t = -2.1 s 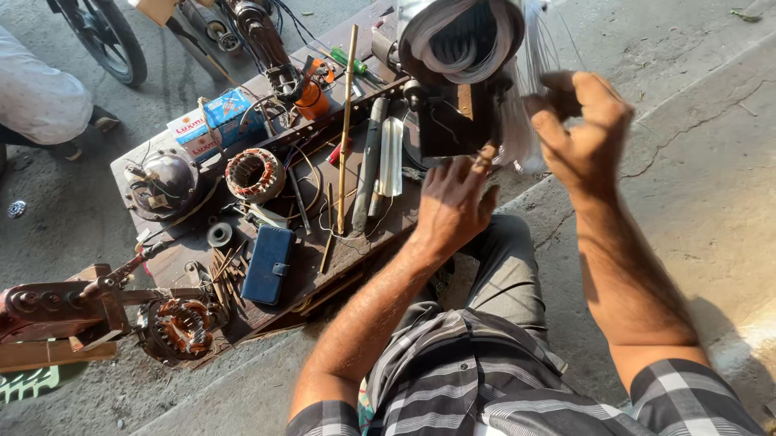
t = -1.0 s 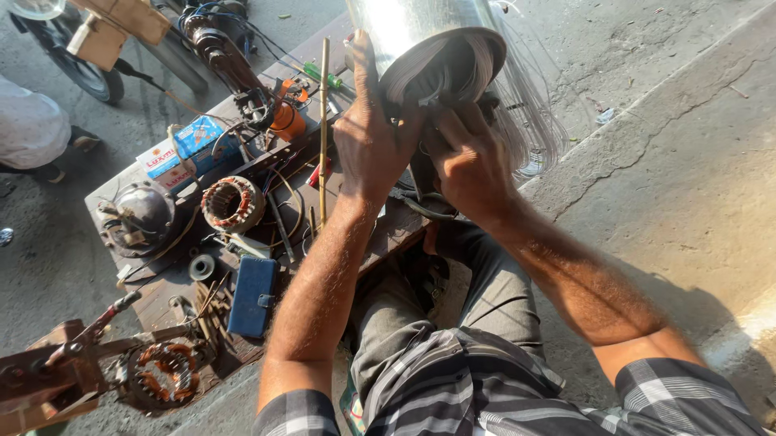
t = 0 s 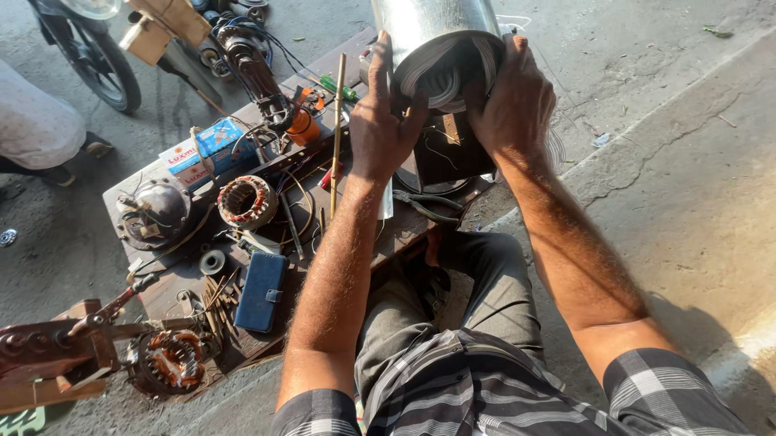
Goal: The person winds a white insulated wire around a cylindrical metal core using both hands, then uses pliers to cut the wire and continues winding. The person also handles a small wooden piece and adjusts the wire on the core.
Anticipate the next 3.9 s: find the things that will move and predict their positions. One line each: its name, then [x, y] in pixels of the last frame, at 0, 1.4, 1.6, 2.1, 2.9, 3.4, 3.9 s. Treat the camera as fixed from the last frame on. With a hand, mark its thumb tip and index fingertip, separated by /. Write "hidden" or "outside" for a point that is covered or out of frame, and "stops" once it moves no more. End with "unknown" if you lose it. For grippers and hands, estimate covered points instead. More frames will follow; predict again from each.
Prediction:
metal cylindrical motor core: [440, 42] [429, 25] [433, 20] [469, 25] [482, 50] [474, 111] [474, 111]
bundle of white wire loops: [552, 139] [441, 145] [404, 147] [426, 132] [391, 89] [379, 138] [379, 138]
wide cream insulation strip: [387, 203] [387, 203] [387, 203] [387, 203] [387, 203] [387, 203] [378, 165]
left hand: [421, 89]/[372, 38] [328, 85]/[304, 70] [303, 34]/[289, 25] [367, 133]/[355, 111] [455, 132]/[423, 60] [294, 198]/[290, 189] [393, 185]/[377, 189]
right hand: [464, 70]/[508, 42] [603, 147]/[616, 141] [618, 138]/[627, 128] [515, 172]/[520, 144] [436, 227]/[456, 185] [503, 198]/[505, 192] [446, 285]/[448, 276]

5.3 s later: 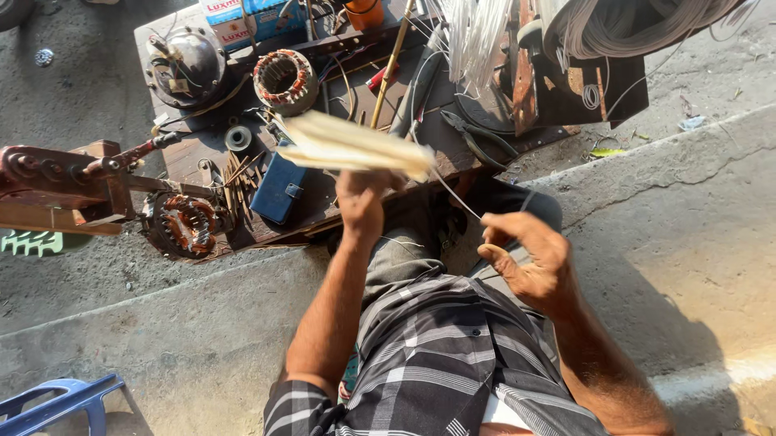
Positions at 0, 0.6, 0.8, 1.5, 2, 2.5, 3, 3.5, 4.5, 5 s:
wide cream insulation strip: [354, 145] [476, 266] [480, 265] [500, 262] [516, 203] [512, 240] [508, 222] [510, 216] [523, 237] [608, 150]
narrow cream insulation strip: hidden hidden hidden hidden hidden hidden hidden hidden [457, 202] [495, 171]
left hand: [387, 176]/[386, 157] [390, 264]/[391, 248] [351, 242]/[359, 226] [332, 107]/[327, 101] [505, 214]/[506, 170] [497, 237]/[494, 218] [494, 205]/[486, 199] [498, 190]/[476, 186] [486, 178]/[492, 175] [539, 176]/[543, 139]
right hand: [474, 255]/[481, 221] [456, 271]/[445, 264] [462, 271]/[455, 263] [479, 274]/[479, 255] [503, 235]/[514, 184] [527, 246]/[515, 247] [518, 234]/[517, 236] [524, 221]/[529, 229] [526, 242]/[535, 213] [621, 124]/[624, 131]

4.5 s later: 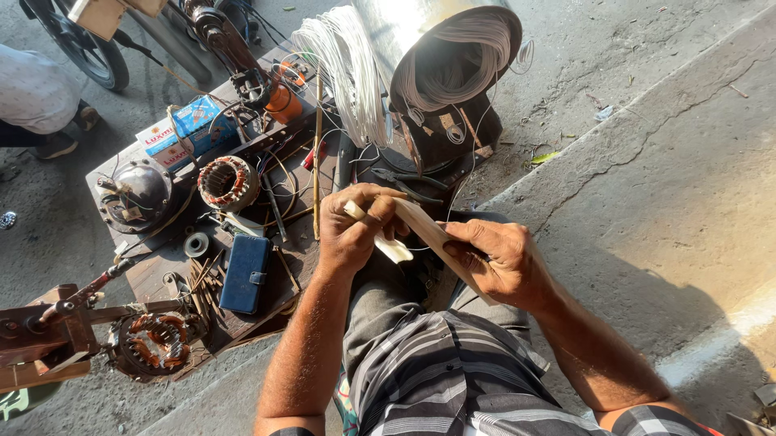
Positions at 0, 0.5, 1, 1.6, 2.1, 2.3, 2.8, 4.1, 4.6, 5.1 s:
metal cylindrical motor core: [439, 42] [439, 42] [439, 42] [439, 42] [439, 42] [439, 42] [439, 42] [428, 26] [394, 11] [392, 17]
wide cream insulation strip: [439, 245] [485, 150] [448, 148] [455, 121] hidden hidden hidden hidden hidden hidden
narrow cream insulation strip: [378, 233] [396, 197] [431, 192] [391, 242] [402, 256] [390, 265] [377, 268] [541, 177] [490, 128] [470, 91]
left hand: [394, 205]/[400, 200] [434, 189]/[422, 160] [465, 188]/[436, 129] [429, 227]/[412, 189] [438, 249]/[427, 213] [427, 255]/[416, 223] [366, 236]/[370, 219] [410, 50]/outside [502, 35]/[519, 8] [549, 1]/outside
right hand: [449, 247]/[445, 220] [486, 127]/[495, 131] [447, 95]/[454, 104] [446, 142]/[463, 119] [426, 69]/[423, 52] [431, 90]/[431, 67] [401, 206]/[401, 156] [552, 210]/[565, 172] [510, 150]/[509, 117] [479, 100]/[459, 67]

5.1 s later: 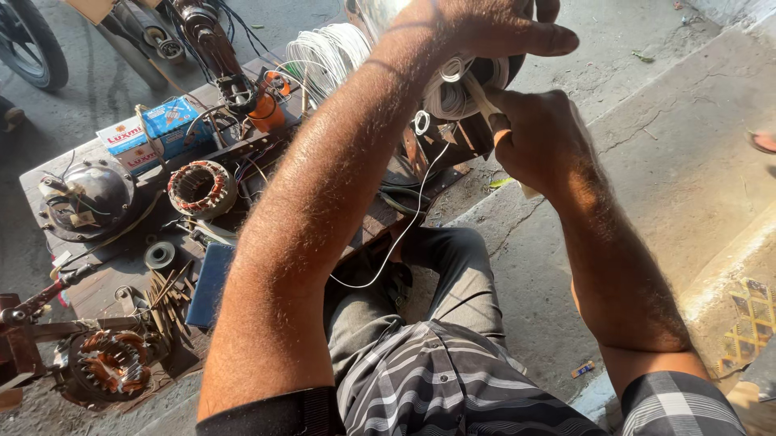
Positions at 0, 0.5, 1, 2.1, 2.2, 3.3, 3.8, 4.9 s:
metal cylindrical motor core: [424, 36] [427, 29] [434, 31] [455, 71] [455, 71] [455, 71] [455, 71] hidden
white wire coil: hidden hidden hidden hidden hidden [307, 87] [307, 94] [294, 250]
left hand: [567, 43]/[540, 30] [578, 43]/[541, 33] [572, 55]/[533, 30] [354, 180]/[349, 166] [348, 187]/[345, 173] [334, 133]/[342, 128] [286, 70]/[285, 78] [320, 276]/[333, 273]
right hand: [496, 120]/[481, 89] [496, 135]/[495, 127] [459, 102]/[466, 73] [472, 175]/[477, 165] [472, 168]/[478, 157] [438, 267]/[436, 257] [429, 279]/[428, 269] [462, 284]/[464, 278]

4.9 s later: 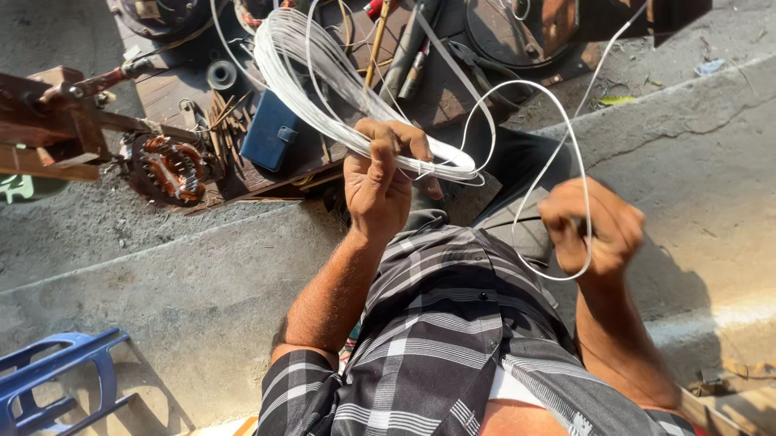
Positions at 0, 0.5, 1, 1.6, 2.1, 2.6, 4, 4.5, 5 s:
white wire coil: [352, 103] [433, 181] [503, 181] [525, 195] [536, 199] [512, 194] [585, 288] [603, 315] [561, 221]
left hand: [375, 146]/[390, 148] [453, 201]/[466, 198] [498, 375]/[522, 361] [394, 78]/[405, 91] [432, 200]/[408, 125] [535, 236]/[549, 212] [516, 330]/[499, 275] [501, 339]/[486, 280] [410, 156]/[413, 152]
right hand: [542, 209]/[545, 203] [494, 215]/[505, 185] [549, 211]/[540, 197] [621, 233]/[600, 212] [660, 231]/[631, 190] [660, 199]/[637, 192] [544, 270]/[525, 207] [708, 124]/[708, 79] outside

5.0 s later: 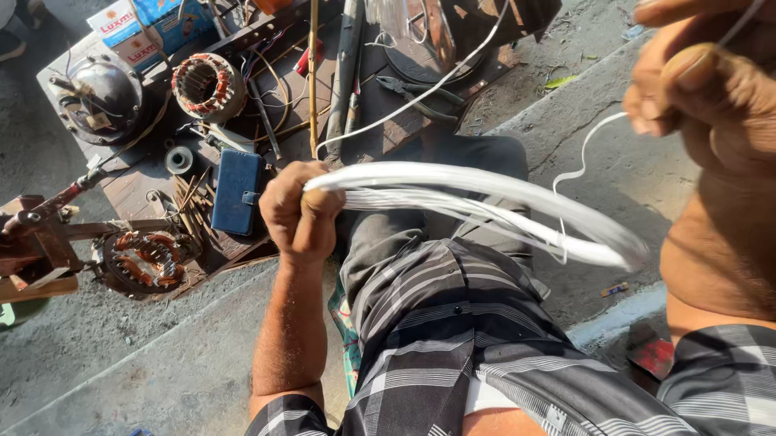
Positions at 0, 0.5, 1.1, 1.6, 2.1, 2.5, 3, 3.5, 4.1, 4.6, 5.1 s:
white wire coil: [479, 206] [404, 108] [466, 177] [540, 283] [503, 104] [573, 120] [547, 116] [602, 128] [579, 136] [547, 139] [543, 97]
left hand: [321, 193]/[332, 187] [267, 143]/[288, 158] [426, 181]/[401, 190] [388, 211]/[383, 221] [271, 116]/[302, 141] [324, 88]/[338, 124] [373, 80]/[383, 110] [506, 66]/[498, 95] [518, 71]/[502, 83] [441, 148]/[434, 87] [450, 122]/[432, 47]
right hand: [695, 54]/[643, 71] [621, 212]/[607, 173] [492, 193]/[474, 98] [491, 142]/[454, 96] [476, 193]/[446, 161] [473, 146]/[444, 131] [605, 64]/[600, 14] [599, 337]/[566, 207] [640, 218]/[653, 153] [605, 94]/[575, 68] [599, 42]/[585, 15]

